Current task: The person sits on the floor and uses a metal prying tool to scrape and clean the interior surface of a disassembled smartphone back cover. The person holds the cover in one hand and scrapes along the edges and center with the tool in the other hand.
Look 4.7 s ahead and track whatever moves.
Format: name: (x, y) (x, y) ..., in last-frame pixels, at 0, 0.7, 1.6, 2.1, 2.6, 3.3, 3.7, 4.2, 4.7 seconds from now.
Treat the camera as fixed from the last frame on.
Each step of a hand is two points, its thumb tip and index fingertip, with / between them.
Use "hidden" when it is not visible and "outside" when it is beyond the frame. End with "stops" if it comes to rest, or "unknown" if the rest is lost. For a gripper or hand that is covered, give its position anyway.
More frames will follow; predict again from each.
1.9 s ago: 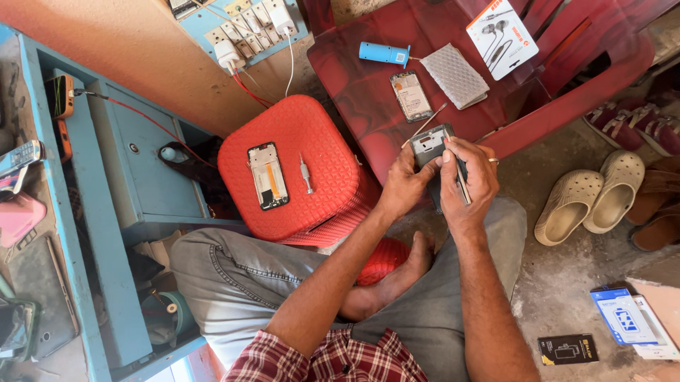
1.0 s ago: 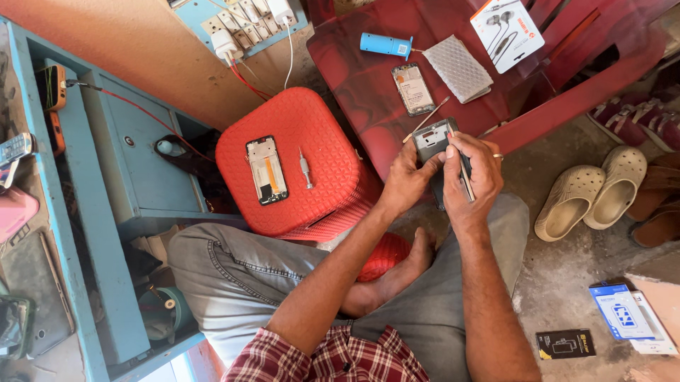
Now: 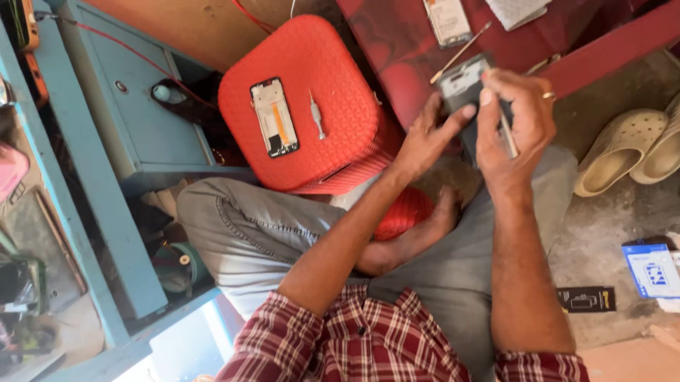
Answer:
dark gray smartphone back cover: (470, 99) (452, 107) (453, 106) (453, 106) (453, 106) (453, 107) (452, 105) (449, 103) (460, 106)
metal prying tool: (501, 121) (476, 122) (478, 124) (480, 123) (484, 121) (482, 123) (478, 125) (471, 131) (487, 122)
left hand: (462, 115)/(440, 98) (452, 118)/(460, 107) (452, 116)/(461, 112) (451, 116)/(460, 108) (451, 115)/(458, 108) (452, 116)/(459, 107) (451, 116)/(459, 110) (449, 116)/(456, 104) (455, 115)/(464, 106)
right hand: (485, 95)/(488, 86) (461, 98)/(465, 86) (463, 100)/(467, 88) (465, 99)/(472, 85) (470, 97)/(475, 83) (466, 99)/(471, 87) (463, 102)/(467, 90) (455, 106)/(458, 95) (474, 94)/(478, 82)

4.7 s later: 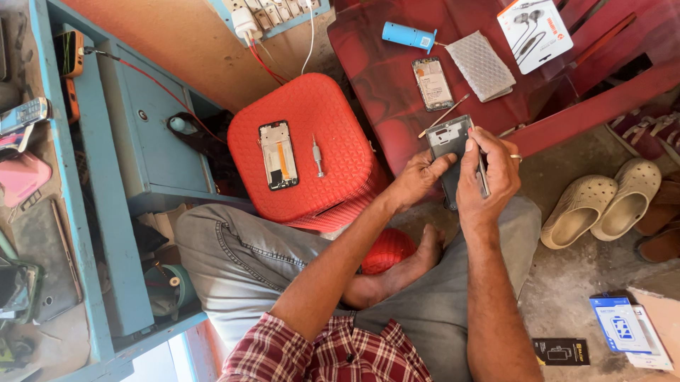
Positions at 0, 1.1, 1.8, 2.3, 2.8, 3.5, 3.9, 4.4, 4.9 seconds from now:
dark gray smartphone back cover: (457, 152) (454, 135) (456, 154) (440, 130) (456, 139) (468, 147) stops
metal prying tool: (480, 166) (458, 171) (482, 166) (551, 159) (459, 170) (452, 185) stops
left hand: (452, 158)/(460, 152) (444, 158)/(454, 160) (451, 161)/(459, 157) (423, 141)/(415, 127) (435, 153)/(431, 145) (444, 164)/(442, 146) stops
right hand: (469, 142)/(473, 132) (440, 151)/(443, 143) (472, 144)/(477, 134) (550, 143)/(547, 131) (452, 159)/(454, 144) (440, 170)/(440, 156) (436, 172)/(436, 158) (439, 170)/(439, 156) (441, 169)/(439, 155)

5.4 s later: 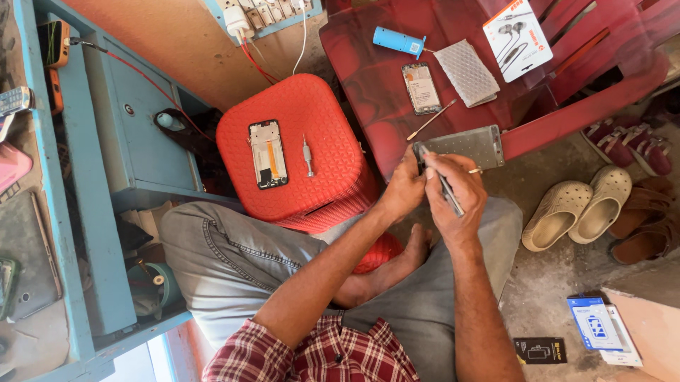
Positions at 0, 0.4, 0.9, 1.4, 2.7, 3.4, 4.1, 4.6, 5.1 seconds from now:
metal prying tool: (444, 184) (460, 181) (461, 179) (504, 172) (503, 171) (490, 171) (488, 173) (474, 175) (483, 173)
right hand: (432, 170)/(432, 156) (446, 164)/(448, 150) (455, 167)/(458, 151) (495, 155)/(502, 142) (494, 154)/(498, 140) (485, 157)/(488, 143) (474, 158)/(477, 144) (464, 162)/(466, 148) (473, 160)/(476, 145)

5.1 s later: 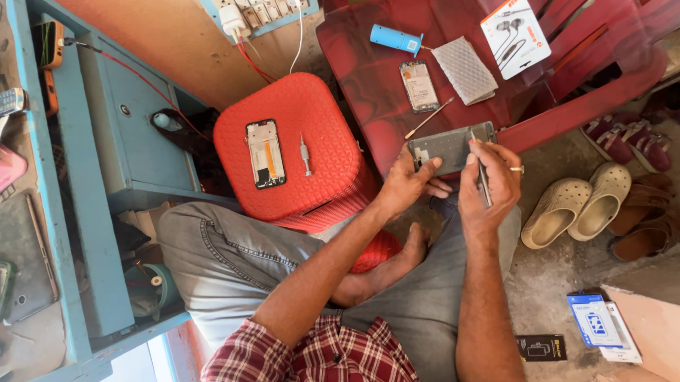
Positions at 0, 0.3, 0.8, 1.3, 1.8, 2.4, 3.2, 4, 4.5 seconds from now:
metal prying tool: (481, 171) (480, 170) (472, 171) (467, 173) (442, 177) (437, 177) (496, 168) (489, 166) (489, 167)
left hand: (437, 159)/(429, 149) (437, 158)/(430, 148) (437, 158)/(430, 150) (435, 160)/(428, 150) (429, 162)/(426, 143) (430, 163)/(425, 136) (437, 157)/(429, 148) stops
right hand: (471, 158)/(474, 143) (469, 157)/(472, 142) (461, 158)/(463, 144) (455, 159)/(457, 145) (434, 163)/(436, 153) (427, 166)/(426, 153) (486, 152)/(491, 136) (481, 151)/(484, 138) (480, 153)/(482, 139)

